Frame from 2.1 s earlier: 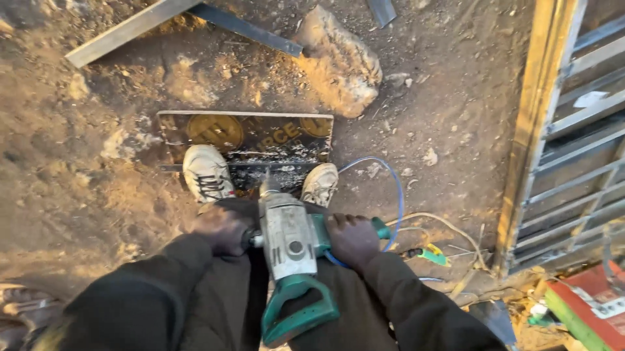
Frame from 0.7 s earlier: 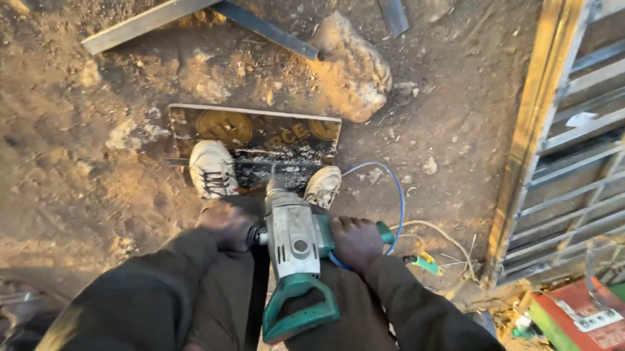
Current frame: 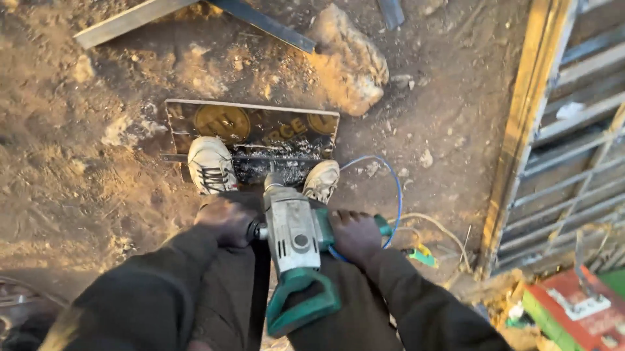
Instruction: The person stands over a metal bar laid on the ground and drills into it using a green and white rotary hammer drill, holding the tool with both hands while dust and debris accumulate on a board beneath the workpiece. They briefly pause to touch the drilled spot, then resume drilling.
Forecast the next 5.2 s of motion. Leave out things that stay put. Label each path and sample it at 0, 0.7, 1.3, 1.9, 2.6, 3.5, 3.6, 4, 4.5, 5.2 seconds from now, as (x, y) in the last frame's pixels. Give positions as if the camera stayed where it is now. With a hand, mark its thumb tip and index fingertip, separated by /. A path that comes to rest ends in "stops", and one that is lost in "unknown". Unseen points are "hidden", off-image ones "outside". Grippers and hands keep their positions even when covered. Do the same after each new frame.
left hand: (245, 255)/(250, 228) (249, 252)/(248, 227) (252, 246)/(253, 220) (251, 249)/(250, 229) (251, 240)/(242, 227) (249, 247)/(245, 222) (249, 245)/(243, 223) (249, 244)/(244, 215) (260, 237)/(246, 217) (241, 248)/(241, 228)

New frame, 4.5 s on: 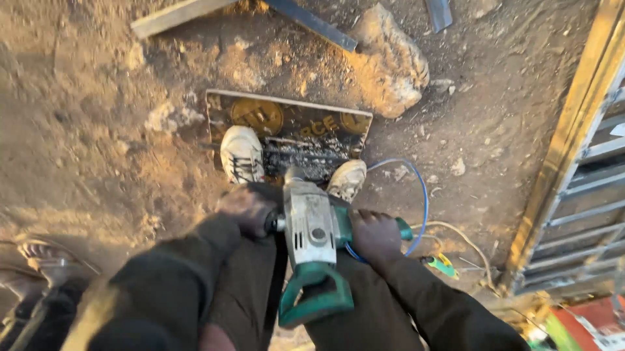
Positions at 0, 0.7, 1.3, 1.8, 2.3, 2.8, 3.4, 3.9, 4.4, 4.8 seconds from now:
green and white power drill: (311, 228) (307, 231) (306, 233) (310, 231) (307, 230) (303, 240) (306, 234) (307, 234) (309, 232) (314, 236)
left hand: (281, 234)/(269, 214) (262, 244)/(263, 224) (261, 239)/(264, 215) (262, 239)/(265, 219) (261, 240)/(262, 222) (261, 246)/(264, 224) (260, 242)/(263, 217) (260, 240)/(261, 223) (261, 236)/(261, 220) (271, 237)/(268, 221)

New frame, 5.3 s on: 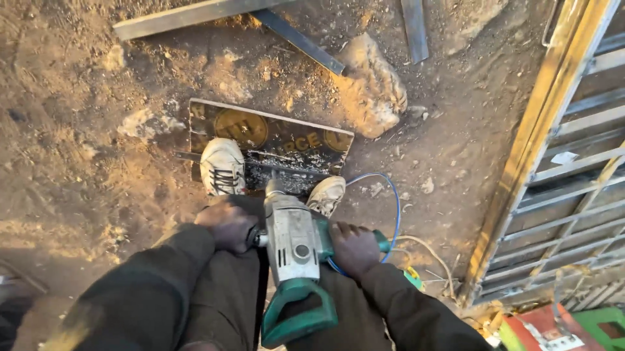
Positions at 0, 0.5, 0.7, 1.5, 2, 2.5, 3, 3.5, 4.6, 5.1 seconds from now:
green and white power drill: (295, 245) (297, 245) (295, 245) (289, 248) (293, 243) (296, 237) (291, 240) (289, 252) (291, 248) (287, 265)
left hand: (256, 244)/(250, 227) (252, 253)/(250, 233) (251, 254)/(245, 233) (242, 252)/(240, 238) (253, 254)/(252, 223) (259, 242)/(247, 225) (255, 233)/(245, 226) (256, 242)/(242, 242) (253, 248)/(244, 238) (186, 271)/(187, 282)
right hand: (334, 241)/(333, 229) (338, 241)/(336, 230) (336, 238)/(333, 227) (331, 240)/(328, 232) (336, 242)/(333, 232) (336, 237)/(332, 229) (333, 243)/(330, 231) (331, 250)/(326, 235) (333, 243)/(330, 233) (337, 260)/(330, 242)

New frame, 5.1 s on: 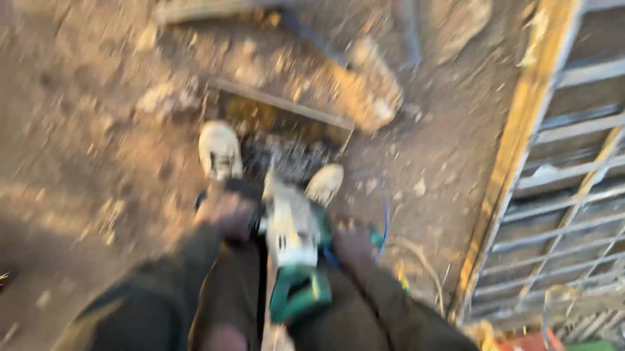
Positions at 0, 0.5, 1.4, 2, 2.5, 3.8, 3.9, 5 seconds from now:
green and white power drill: (294, 229) (281, 210) (284, 212) (288, 211) (289, 210) (287, 208) (284, 207) (274, 214)
left hand: (203, 218)/(202, 231) (239, 212)/(233, 202) (237, 209)/(233, 199) (245, 209)/(239, 196) (247, 211)/(242, 197) (244, 213)/(238, 191) (245, 204)/(237, 194) (226, 225)/(236, 200)
right hand: (340, 233)/(333, 217) (321, 210)/(315, 198) (321, 214)/(319, 198) (322, 222)/(320, 202) (323, 216)/(320, 199) (324, 206)/(319, 194) (322, 206)/(318, 193) (320, 203)/(319, 195)

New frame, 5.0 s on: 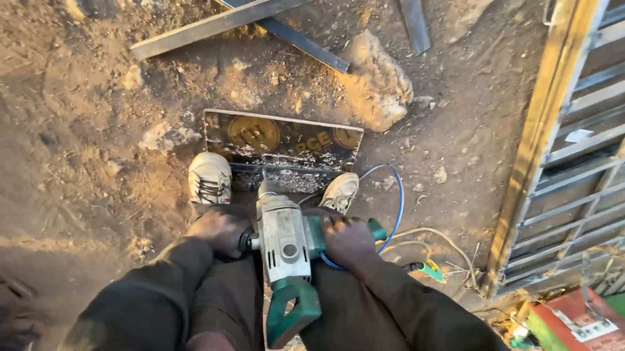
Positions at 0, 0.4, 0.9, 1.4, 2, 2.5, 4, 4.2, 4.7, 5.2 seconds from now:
left hand: (239, 256)/(245, 230) (243, 256)/(246, 231) (246, 259)/(252, 227) (243, 257)/(249, 234) (242, 260)/(245, 239) (243, 257)/(246, 233) (245, 256)/(252, 228) (247, 238)/(256, 228) (246, 261)/(249, 230) (242, 260)/(248, 233)

